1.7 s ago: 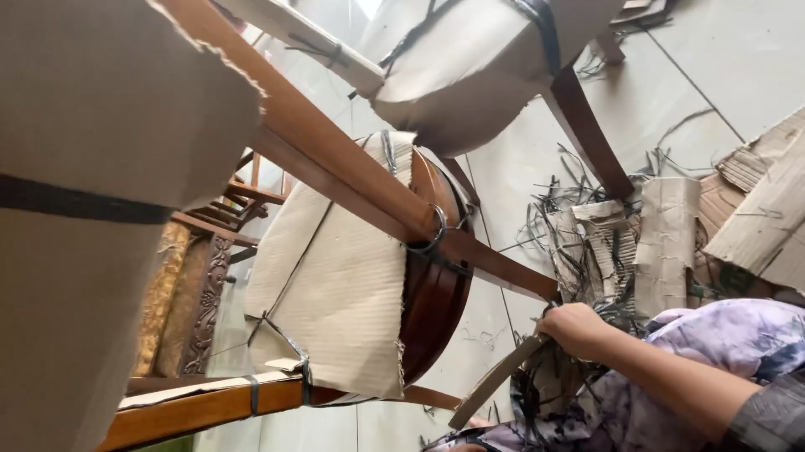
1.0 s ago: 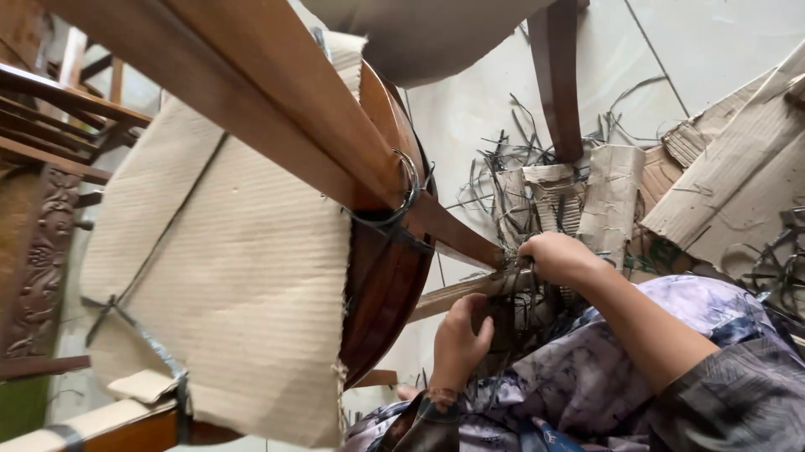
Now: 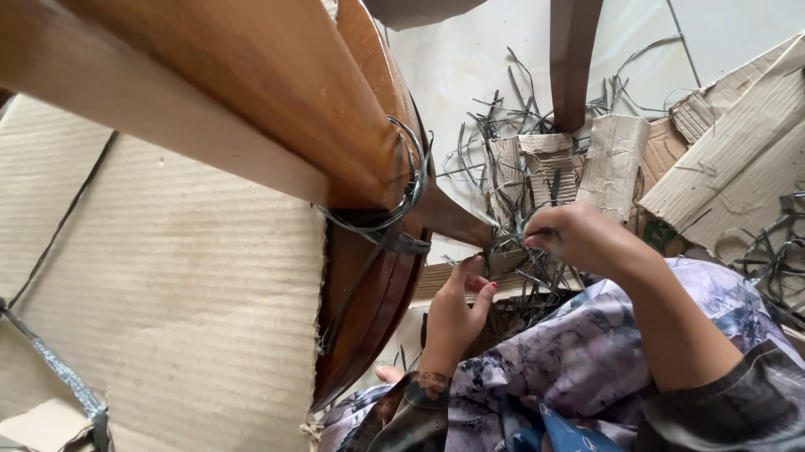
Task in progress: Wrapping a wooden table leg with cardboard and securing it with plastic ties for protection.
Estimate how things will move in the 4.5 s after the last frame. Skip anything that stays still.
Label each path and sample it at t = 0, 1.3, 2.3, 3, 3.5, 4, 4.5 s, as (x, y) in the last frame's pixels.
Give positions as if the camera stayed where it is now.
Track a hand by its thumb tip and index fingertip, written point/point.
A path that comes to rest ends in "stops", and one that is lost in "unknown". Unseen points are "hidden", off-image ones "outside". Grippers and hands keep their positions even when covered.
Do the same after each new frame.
curled cardboard strip: (459, 279) (465, 289) (475, 275) (447, 309) (406, 341) (414, 355) (407, 296)
dark plastic tie: (509, 239) (477, 258) (495, 162) (461, 178) (419, 211) (480, 302) (379, 247)
left hand: (493, 286)/(481, 263) (422, 308)/(425, 299) (441, 330)/(399, 372) (400, 312)/(375, 314) (349, 330)/(316, 336) (385, 378)/(360, 369) (390, 314)/(382, 322)
right hand: (537, 244)/(530, 245) (539, 244)/(547, 199) (442, 247)/(453, 249) (410, 258)/(409, 240) (367, 297)/(392, 296) (420, 359)/(413, 350) (395, 269)/(398, 237)

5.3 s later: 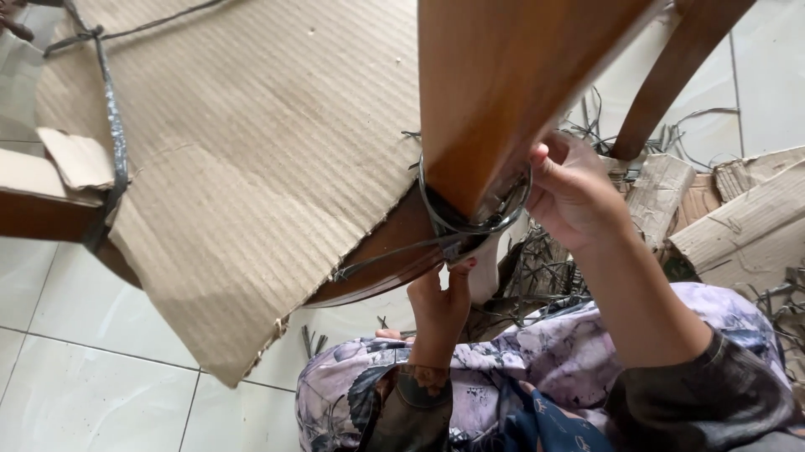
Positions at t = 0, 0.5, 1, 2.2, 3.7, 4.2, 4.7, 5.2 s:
curled cardboard strip: (484, 266) (488, 278) (494, 275) (486, 278) (484, 280) stops
dark plastic tie: (522, 188) (553, 185) hidden (533, 251) (458, 309) (458, 312) (520, 315) (542, 253)
left hand: (467, 265)/(449, 241) (469, 275)/(445, 248) (475, 269)/(469, 227) (475, 301)/(427, 248) (513, 349)/(508, 353) (471, 332)/(472, 290) (459, 289)/(437, 272) (451, 279)/(435, 271)
right hand: (537, 141)/(502, 130) (562, 213)/(565, 184) (573, 123)/(532, 120) (566, 254)/(561, 253) (488, 331)/(475, 314) (508, 332)/(497, 321) (585, 317)/(586, 327) (588, 225)/(586, 221)

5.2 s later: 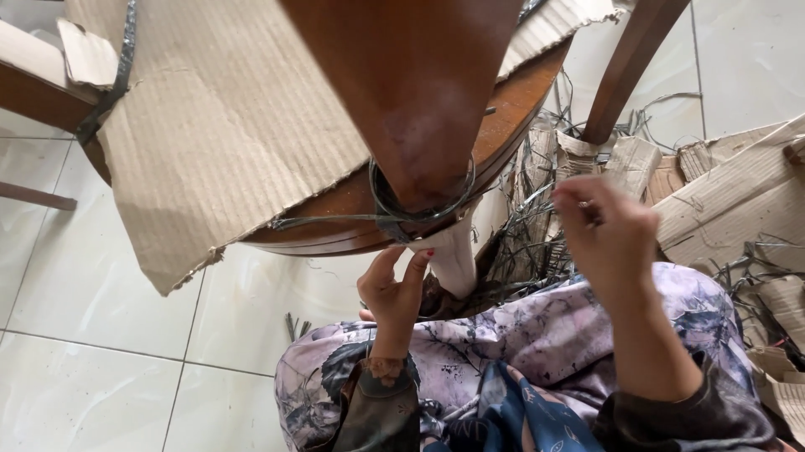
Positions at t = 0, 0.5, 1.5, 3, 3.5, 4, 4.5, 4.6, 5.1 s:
curled cardboard strip: (453, 257) (449, 263) (444, 263) (443, 239) (421, 263) stops
dark plastic tie: (509, 226) (436, 247) (425, 248) (467, 255) (411, 268) (440, 251) (451, 253) (451, 252) (442, 246)
left hand: (426, 256)/(411, 249) (424, 238)/(423, 225) (438, 275)/(441, 268) (460, 251)/(462, 247) (459, 262)/(457, 257) (442, 252)/(437, 242) (431, 270)/(444, 262) (445, 265)/(454, 258) (378, 243)/(383, 246)
right hand: (551, 198)/(548, 194) (431, 238)/(437, 208) (430, 238)/(474, 231) (448, 293)/(437, 292) (450, 267)/(444, 258) (460, 250)/(444, 261) (455, 253)/(450, 264) (454, 255)/(449, 262) (476, 247)/(477, 251)

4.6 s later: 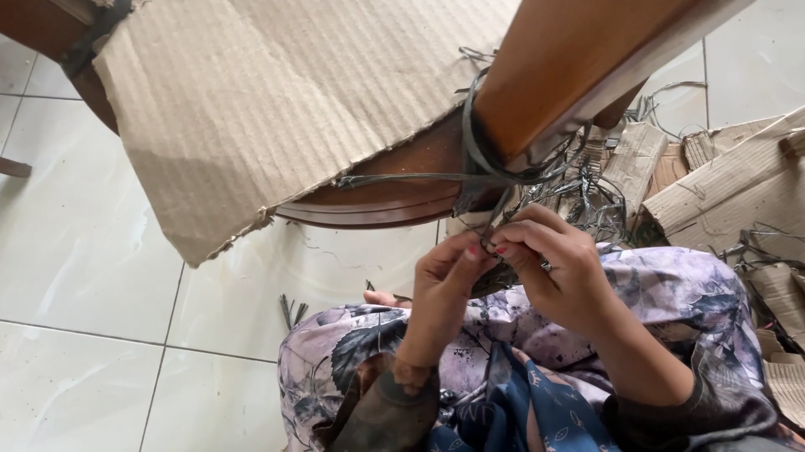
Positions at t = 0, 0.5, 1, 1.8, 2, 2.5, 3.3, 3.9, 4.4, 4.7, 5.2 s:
dark plastic tie: (488, 234) (473, 227) (470, 222) (456, 225) (442, 238) (480, 222) (454, 237) (478, 232) (471, 225) (467, 226) (463, 230)
left hand: (476, 248)/(484, 240) (398, 222)/(403, 226) (404, 215)/(389, 215) (466, 233)/(456, 220) (462, 231)/(466, 230) (475, 230)/(476, 226) (467, 234)/(473, 224) (457, 253)/(452, 215) (463, 248)/(436, 236) (471, 236)/(417, 227) (465, 231)/(429, 227)
right hand: (499, 236)/(491, 244) (516, 228)/(516, 233) (501, 240)/(510, 250) (484, 207)/(503, 223) (483, 207)/(503, 221) (487, 262)/(496, 266) (478, 222)/(465, 222) (486, 232)/(480, 227) (478, 229)/(471, 226) (479, 229)/(470, 231) (471, 241)/(468, 233)

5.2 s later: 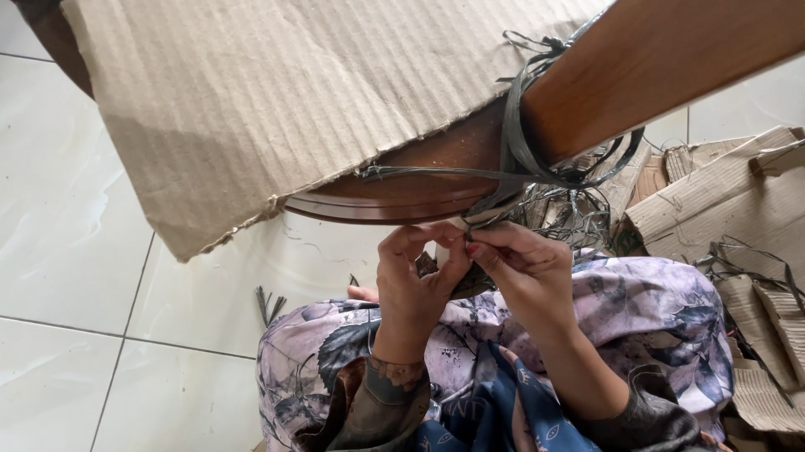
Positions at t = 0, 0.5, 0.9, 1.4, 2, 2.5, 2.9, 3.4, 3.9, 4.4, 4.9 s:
dark plastic tie: (465, 235) (470, 226) (480, 213) stops
dark plastic tie: hidden hidden hidden hidden hidden hidden hidden hidden (531, 223) (495, 302) (481, 303)
left hand: (466, 235)/(430, 230) (433, 232)/(437, 255) (421, 236)/(418, 245) (491, 341)/(485, 311) (519, 363)/(499, 328) (526, 389)/(499, 351) (494, 371)/(478, 340) (505, 357)/(491, 331) (508, 341)/(488, 298) (501, 307)/(504, 297) (449, 285)/(460, 295)
right hand: (471, 246)/(468, 237) (508, 224)/(499, 230) (573, 232)/(585, 205) (522, 284)/(525, 278) (463, 278)/(474, 279) (477, 320)/(481, 315) (498, 319)/(500, 320) (533, 253)/(528, 243) (537, 248)/(525, 222) (505, 310)/(499, 308) (505, 314)/(500, 311)

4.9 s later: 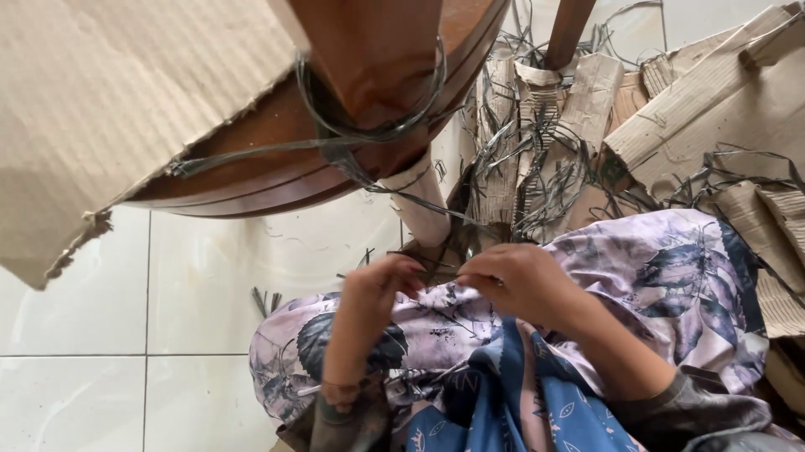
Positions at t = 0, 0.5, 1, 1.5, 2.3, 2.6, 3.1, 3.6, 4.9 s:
dark plastic tie: (440, 275) (470, 225) (490, 157) (495, 145) (475, 266) (462, 261) (499, 194) (437, 153) (406, 172)
left hand: (403, 264)/(417, 271) (382, 243)/(386, 244) (390, 238)/(389, 229) (422, 275)/(419, 258) (452, 246)/(476, 267) (414, 243)/(435, 262) (363, 232)/(376, 230) (364, 222)/(372, 213) (384, 192)/(384, 196)
right hand: (466, 281)/(462, 279) (529, 192)/(527, 198) (520, 171)/(503, 180) (540, 173)/(538, 162) (533, 195)/(543, 163) (491, 259)/(487, 265) (624, 159)/(616, 154) (454, 164)/(447, 167) (431, 153)/(420, 151)

